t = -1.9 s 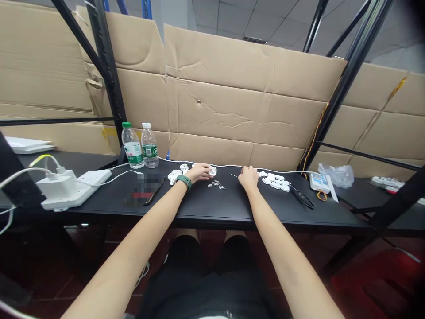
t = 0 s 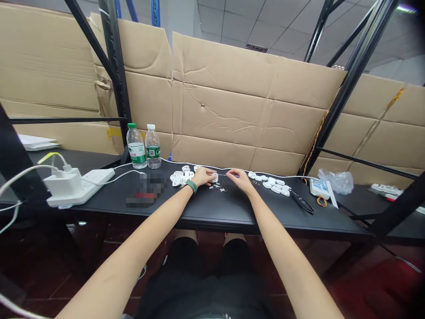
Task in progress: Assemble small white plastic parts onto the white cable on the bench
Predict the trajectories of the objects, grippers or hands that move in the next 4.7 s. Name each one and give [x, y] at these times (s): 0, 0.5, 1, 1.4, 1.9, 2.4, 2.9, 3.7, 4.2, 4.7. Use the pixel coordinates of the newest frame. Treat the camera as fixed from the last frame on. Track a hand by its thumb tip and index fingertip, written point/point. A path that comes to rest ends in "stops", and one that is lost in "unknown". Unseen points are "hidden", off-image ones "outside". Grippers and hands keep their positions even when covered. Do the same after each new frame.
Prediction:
white plastic plug part: [214, 177] [214, 176] [212, 172] stops
left hand: [218, 177]/[217, 173] [216, 177]/[217, 172] [214, 172]/[216, 170] [213, 170]/[215, 165] [213, 171]/[215, 165] [214, 171]/[215, 166] [213, 171]/[214, 167] [212, 171]/[213, 166] [214, 172]/[214, 168] [216, 171]/[214, 167]
right hand: [228, 174]/[227, 176] [230, 169]/[231, 173] [226, 172]/[229, 171] [225, 173]/[225, 182] [227, 174]/[223, 175] [226, 172]/[220, 169] [225, 175]/[224, 171] [226, 170]/[227, 171] [228, 169]/[224, 166] [227, 169]/[224, 170]

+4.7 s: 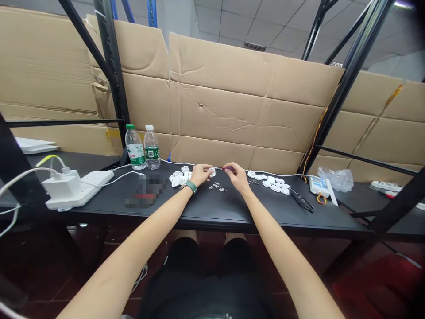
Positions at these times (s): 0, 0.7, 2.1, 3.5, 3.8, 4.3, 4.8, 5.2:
small screwdriver with red and blue handle: [225, 168] [228, 168] [234, 168] [228, 168] [227, 168] [227, 169] [227, 169] [224, 170]
right hand: [226, 169]/[223, 169] [232, 166]/[229, 166] [239, 165]/[236, 165] [231, 166]/[228, 168] [230, 168]/[226, 168] [227, 167]/[227, 167] [229, 168]/[227, 169] [232, 174]/[222, 174]

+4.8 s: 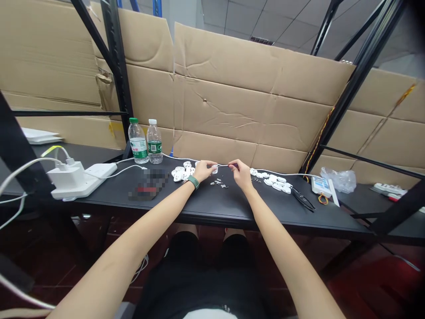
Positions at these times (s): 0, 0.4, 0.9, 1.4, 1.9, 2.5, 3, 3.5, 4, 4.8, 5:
right hand: [231, 165]/[229, 166] [234, 171]/[224, 170] [233, 172]/[223, 175] [228, 164]/[229, 165] [232, 163]/[231, 174] [232, 167]/[228, 169] [231, 169]/[223, 166] [232, 166]/[231, 167] [235, 172]/[226, 172] [229, 169]/[227, 167] [230, 168]/[227, 166]

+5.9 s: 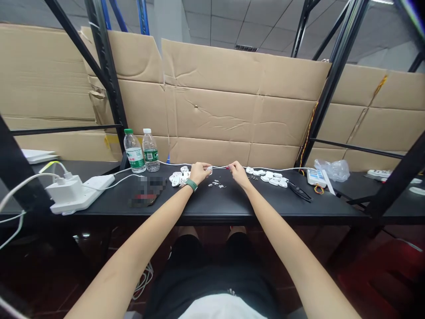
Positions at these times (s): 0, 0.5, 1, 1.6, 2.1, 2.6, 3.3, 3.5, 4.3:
right hand: [230, 164]/[230, 168] [225, 169]/[223, 171] [225, 171]/[220, 173] [227, 169]/[226, 168] [229, 170]/[226, 170] [227, 167]/[224, 166] [226, 170]/[223, 168] [225, 168]/[226, 167] [230, 163]/[231, 164]

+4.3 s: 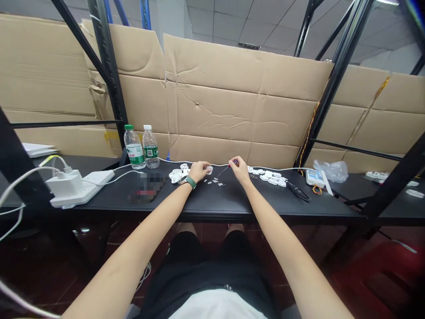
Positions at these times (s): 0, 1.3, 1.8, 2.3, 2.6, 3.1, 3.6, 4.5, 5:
white plastic plug part: hidden hidden [196, 166] [198, 166] [200, 166] [202, 167] [206, 163] [209, 168] [209, 168]
left hand: [210, 171]/[212, 167] [212, 169]/[213, 171] [189, 168]/[188, 167] [202, 169]/[202, 166] [198, 171]/[202, 170] [201, 169]/[203, 170] [208, 165]/[207, 163] [213, 170]/[214, 166] [212, 170]/[213, 165]
right hand: [230, 161]/[231, 163] [235, 158]/[236, 161] [235, 159]/[236, 161] [235, 158]/[236, 161] [235, 158]/[236, 161] [234, 161]/[237, 161] [229, 162]/[228, 164] [224, 167]/[222, 169] [224, 166]/[222, 169]

